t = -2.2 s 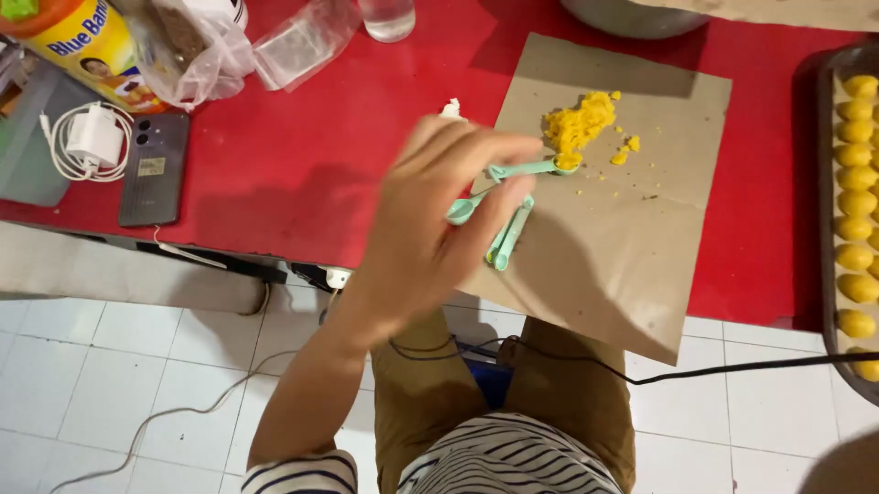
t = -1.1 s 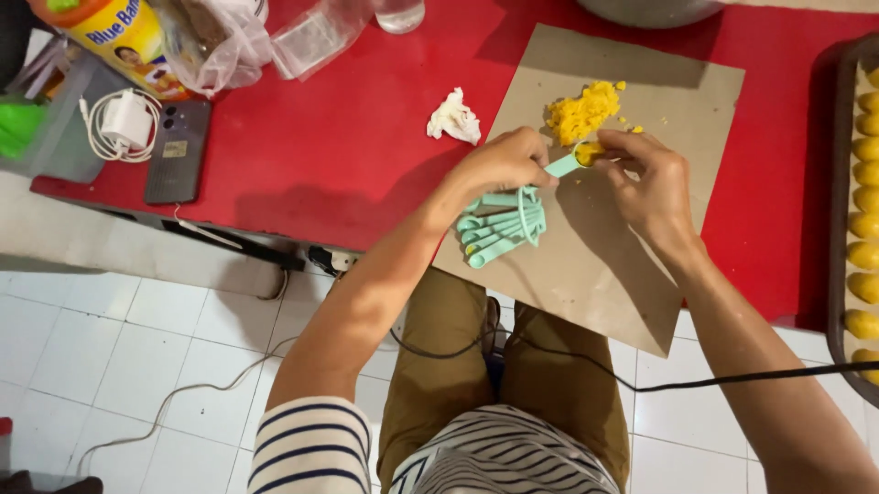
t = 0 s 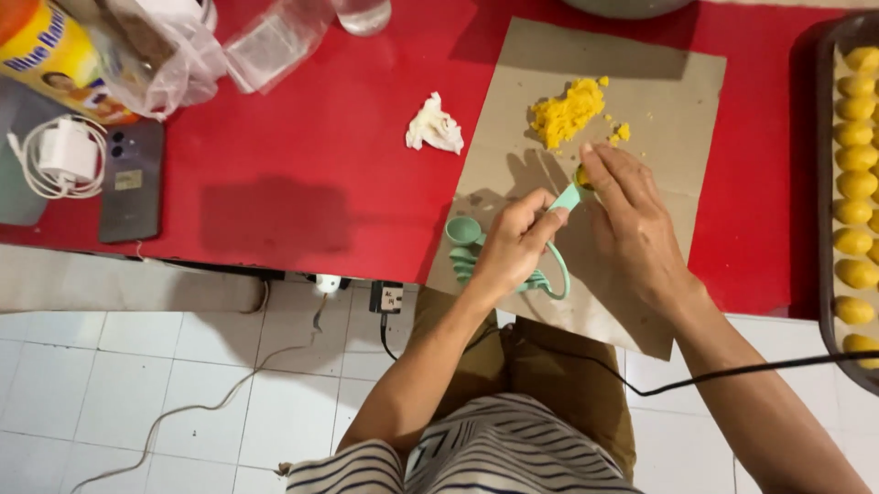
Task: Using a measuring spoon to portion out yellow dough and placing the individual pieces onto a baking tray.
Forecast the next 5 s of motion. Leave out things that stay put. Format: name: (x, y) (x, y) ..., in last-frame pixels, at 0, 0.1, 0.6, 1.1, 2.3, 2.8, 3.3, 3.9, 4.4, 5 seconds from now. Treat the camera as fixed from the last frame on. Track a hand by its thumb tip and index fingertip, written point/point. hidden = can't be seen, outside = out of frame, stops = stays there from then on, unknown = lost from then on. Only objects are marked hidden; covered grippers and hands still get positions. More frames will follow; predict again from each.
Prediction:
yellow dough piece: (585, 177) (582, 179) (582, 171) (589, 172) (584, 158) (591, 165) (592, 157) (600, 164) (607, 164) hidden
right hand: (599, 194)/(588, 145) (594, 197)/(575, 152) (589, 206)/(568, 162) (569, 177)/(570, 145) (572, 162)/(561, 131) (594, 147)/(561, 146) (587, 167)/(563, 139) (594, 158)/(571, 143) (601, 174)/(584, 143) (592, 178)/(582, 155)

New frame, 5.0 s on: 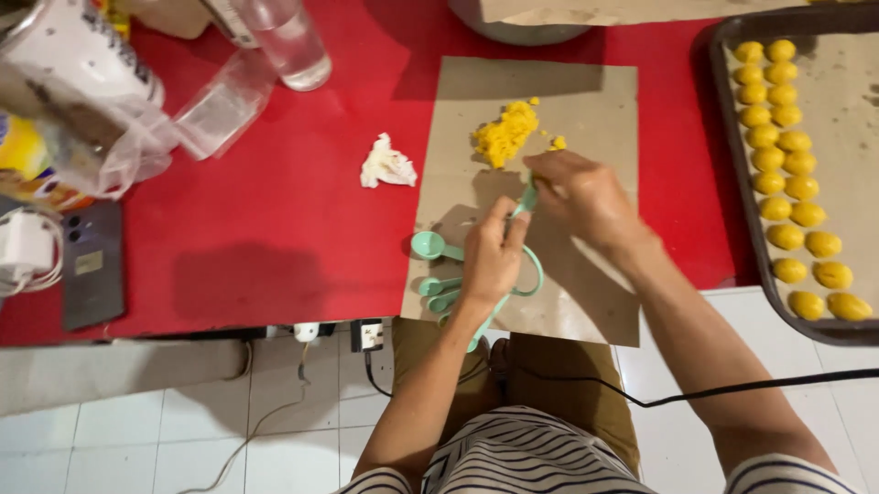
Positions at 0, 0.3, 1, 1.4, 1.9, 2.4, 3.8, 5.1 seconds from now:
mint green measuring spoon set: (485, 261) (479, 261) (479, 264) (478, 261) (475, 255) (467, 263) (465, 272) (466, 272)
yellow dough piece: hidden hidden (838, 86) (838, 38) (805, 45) (805, 45) (805, 45) hidden
yellow dough piece: hidden hidden hidden hidden hidden hidden (553, 134) (496, 173)
left hand: (523, 216)/(522, 220) (515, 213)/(521, 218) (497, 209)/(487, 224) (492, 206)/(487, 221) (487, 200)/(481, 222) (479, 210)/(479, 227) (480, 209)/(482, 224) (484, 208)/(484, 221)
right hand: (538, 186)/(525, 167) (545, 174)/(535, 162) (849, 81)/(841, 70) (837, 34)/(829, 21) (811, 52)/(803, 27) (709, 80)/(700, 64) (563, 131)/(544, 120) (501, 187)/(471, 152)

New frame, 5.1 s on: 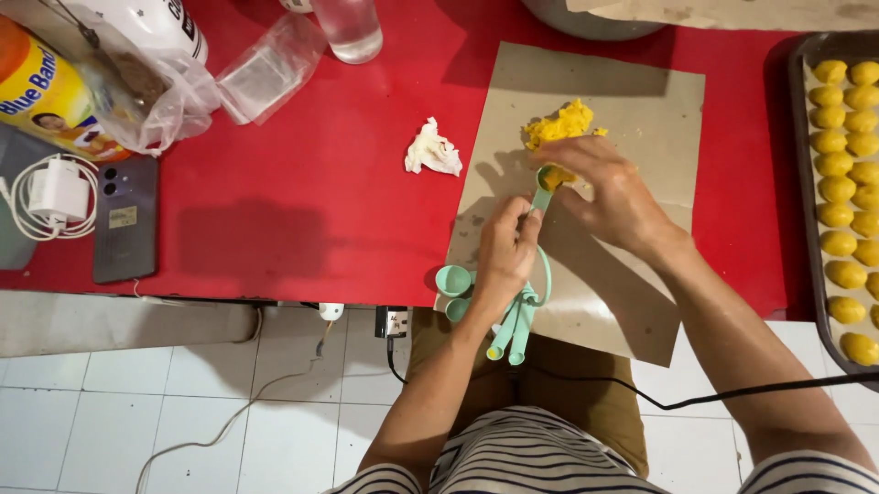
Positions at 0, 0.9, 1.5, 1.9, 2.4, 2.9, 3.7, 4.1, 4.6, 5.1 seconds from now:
yellow dough piece: (556, 176) (558, 182) (560, 187) (562, 180) (560, 182) (558, 185) (551, 181) (555, 184) (559, 181) (686, 131)
right hand: (559, 191)/(534, 151) (541, 182)/(531, 145) (555, 167)/(544, 156) (557, 187)/(542, 158) (546, 187)/(537, 162) (558, 168)/(540, 160) (546, 181)/(534, 164) (553, 181)/(535, 160) (552, 191)/(538, 166) (548, 213)/(545, 191)

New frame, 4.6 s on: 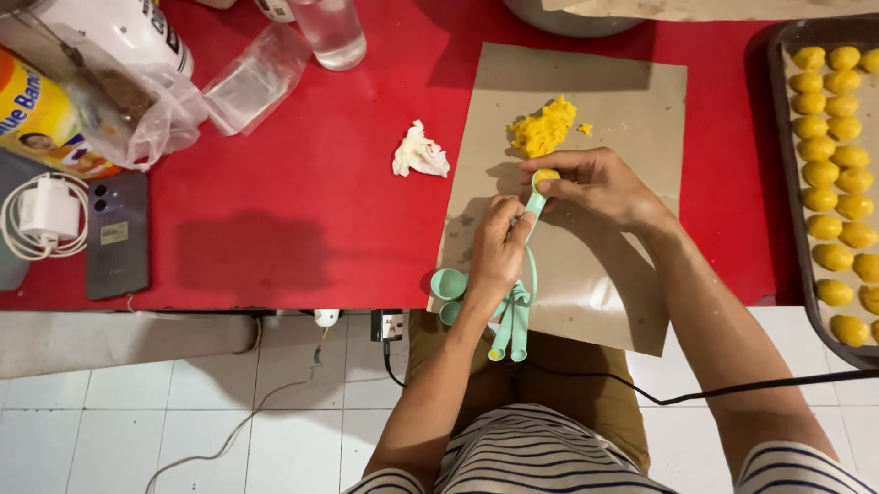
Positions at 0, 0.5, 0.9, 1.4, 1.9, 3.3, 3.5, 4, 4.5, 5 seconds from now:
yellow dough piece: (545, 178) (667, 124) (781, 73) (875, 85) hidden hidden hidden hidden hidden hidden
yellow dough piece: hidden hidden hidden hidden hidden (572, 111) (578, 114) (599, 112) (589, 137) hidden
right hand: (538, 189)/(524, 164) (537, 210)/(532, 189) (785, 66)/(785, 52) (878, 84)/outside (823, 78)/(815, 81) (583, 123)/(575, 110) (591, 110)/(577, 104) (607, 114)/(599, 103) (603, 137)/(587, 124) (605, 140)/(587, 132)

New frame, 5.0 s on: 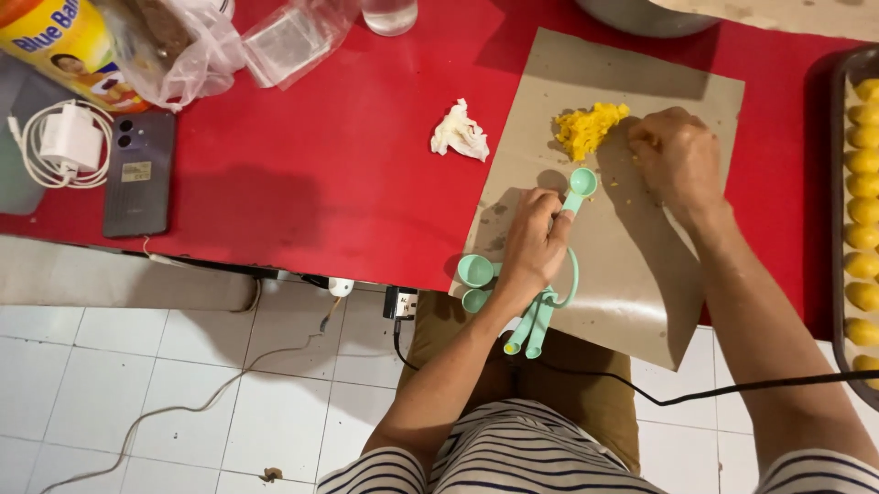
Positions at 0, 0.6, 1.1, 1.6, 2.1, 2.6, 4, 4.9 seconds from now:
right hand: (651, 148)/(633, 137) (649, 147)/(633, 132) (593, 191)/(574, 174) (577, 195)/(571, 166) (605, 169)/(596, 150) (575, 171)/(577, 143) (571, 172)/(563, 152) (578, 165)/(565, 165)

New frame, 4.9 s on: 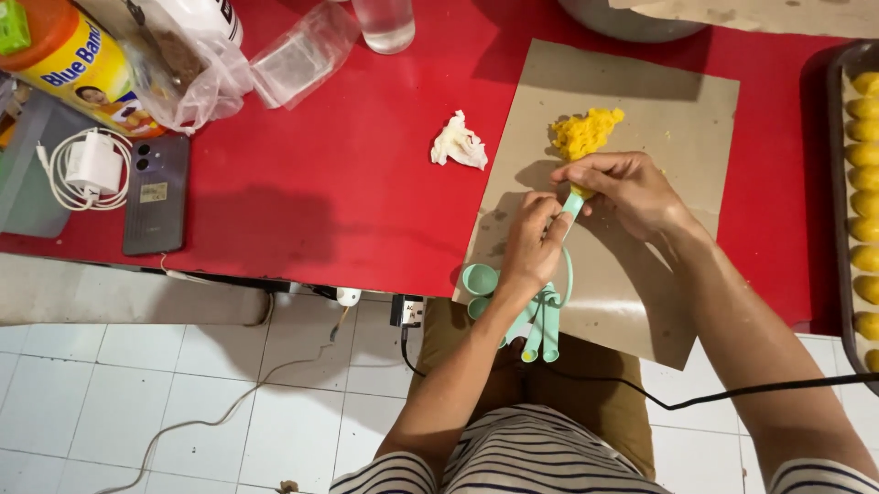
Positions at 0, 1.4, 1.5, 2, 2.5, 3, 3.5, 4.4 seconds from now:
yellow dough piece: (582, 189) (584, 179) (582, 180) (776, 148) outside outside outside hidden
right hand: (572, 171)/(560, 172) (576, 190)/(565, 167) (575, 192)/(564, 170) (587, 181)/(577, 166) outside outside outside outside

